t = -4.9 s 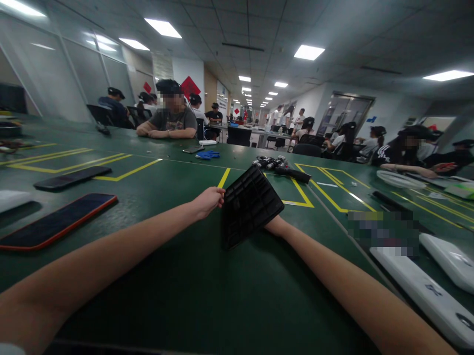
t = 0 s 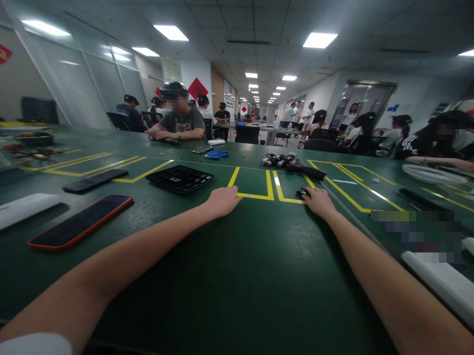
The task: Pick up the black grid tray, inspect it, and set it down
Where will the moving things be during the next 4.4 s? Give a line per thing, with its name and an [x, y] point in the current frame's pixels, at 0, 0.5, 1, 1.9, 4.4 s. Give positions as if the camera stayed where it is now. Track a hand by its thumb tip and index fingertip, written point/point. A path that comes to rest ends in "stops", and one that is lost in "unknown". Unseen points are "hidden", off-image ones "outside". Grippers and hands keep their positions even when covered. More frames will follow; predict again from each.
black grid tray: [180, 178] [180, 178] [184, 180] [259, 207] [258, 207]
left hand: [242, 199]/[236, 197] [175, 158]/[184, 165] [189, 179]/[178, 182] [246, 211]/[243, 203] [239, 204]/[236, 209]
right hand: [303, 194]/[304, 189] [303, 194]/[304, 190] [303, 195]/[304, 190] [251, 216]/[242, 204] unknown

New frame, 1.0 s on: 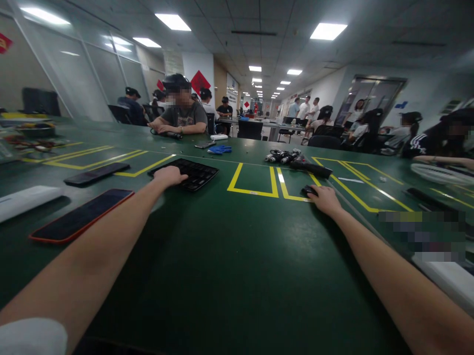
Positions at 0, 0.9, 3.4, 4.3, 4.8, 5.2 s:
black grid tray: [188, 175] [267, 205] [265, 205] [266, 205] [226, 174] [190, 171]
small black plastic bracket: [310, 192] hidden hidden hidden [282, 192] [316, 190]
left hand: [192, 175]/[181, 177] [251, 208]/[248, 199] [244, 201]/[240, 206] [248, 206]/[243, 197] [220, 179]/[213, 179] [185, 165]/[179, 173]
right hand: [309, 193]/[310, 188] [257, 214]/[247, 201] unknown

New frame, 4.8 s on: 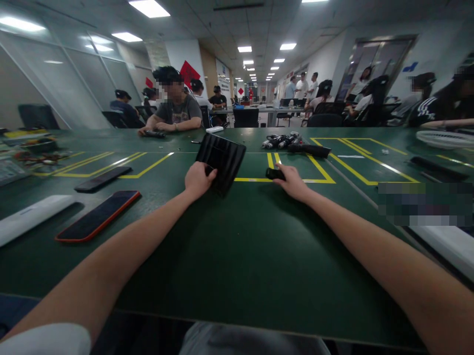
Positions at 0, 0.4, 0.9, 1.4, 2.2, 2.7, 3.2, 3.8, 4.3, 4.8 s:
black grid tray: [220, 164] [186, 166] [180, 167] [180, 167] [180, 167] [183, 167] [197, 170] [241, 186] [249, 195] [246, 193]
small black plastic bracket: [276, 175] [312, 170] [314, 172] [314, 172] [314, 172] [314, 172] [299, 173] [259, 190] hidden hidden
left hand: [215, 170]/[209, 171] [181, 160]/[176, 169] [212, 185]/[221, 182] [239, 204]/[243, 203] [208, 182]/[209, 185] [173, 156]/[167, 161] [195, 170]/[184, 171] [234, 189]/[231, 187] [238, 198]/[235, 191] unknown
right hand: [275, 180]/[275, 165] [306, 172]/[310, 168] [255, 197]/[254, 188] [310, 171]/[316, 162] [312, 175]/[316, 169] [310, 174]/[317, 170] [296, 176]/[299, 169] [246, 199]/[241, 185] [245, 202]/[239, 192] [244, 201]/[236, 196]

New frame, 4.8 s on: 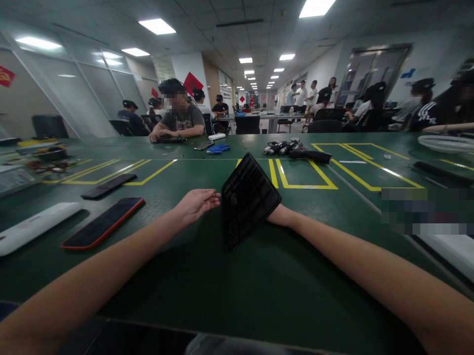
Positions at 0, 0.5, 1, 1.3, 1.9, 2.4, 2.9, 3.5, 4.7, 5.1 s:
black grid tray: [248, 200] [250, 200] [248, 199] [249, 199] [249, 200] [222, 177] [180, 172] [173, 174] [173, 174] [178, 171]
small black plastic bracket: hidden hidden hidden hidden hidden [264, 184] [311, 175] [315, 178] [315, 178] [306, 175]
right hand: [247, 208]/[239, 204] [247, 207]/[239, 196] [248, 208]/[238, 199] [246, 209]/[238, 203] [247, 207]/[238, 199] [265, 190]/[260, 173] [305, 176]/[310, 166] [254, 205]/[250, 198] [309, 179]/[314, 174] [309, 179]/[313, 173]

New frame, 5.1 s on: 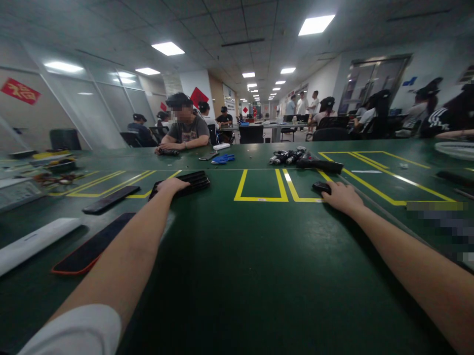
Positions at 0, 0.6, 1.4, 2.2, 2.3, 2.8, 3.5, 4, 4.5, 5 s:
black grid tray: [183, 182] [251, 198] [263, 215] [264, 216] [263, 216] [264, 217] [265, 216] [266, 217] [259, 213] [175, 189]
small black plastic bracket: [323, 188] [279, 203] hidden hidden hidden hidden hidden hidden hidden [324, 188]
left hand: [191, 183]/[180, 184] [241, 201]/[238, 197] [222, 202]/[218, 199] [236, 208]/[232, 205] [241, 214]/[238, 210] [242, 220]/[248, 220] [244, 214]/[243, 214] [247, 220]/[242, 209] [243, 216]/[237, 206] [186, 187]/[177, 192]
right hand: [323, 190]/[327, 183] [262, 210]/[260, 196] [262, 228]/[250, 210] stops

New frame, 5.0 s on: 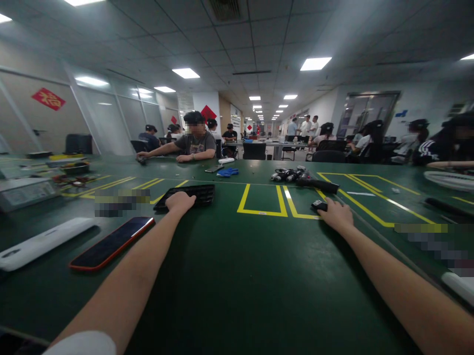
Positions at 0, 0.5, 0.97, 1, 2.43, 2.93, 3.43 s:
black grid tray: [187, 197] [189, 196] [189, 196] [189, 196] hidden [210, 204] [263, 224]
small black plastic bracket: [321, 206] [331, 211] [331, 211] [331, 211] [323, 208] [303, 211] [282, 233]
left hand: [195, 196]/[186, 201] [214, 210]/[225, 205] [231, 215]/[235, 215] [230, 215]/[235, 215] unknown
right hand: [319, 208]/[325, 200] [282, 220]/[283, 209] [289, 213]/[282, 200] [295, 210]/[291, 197] [320, 208]/[329, 205] [298, 216]/[301, 210] [266, 238]/[266, 224]

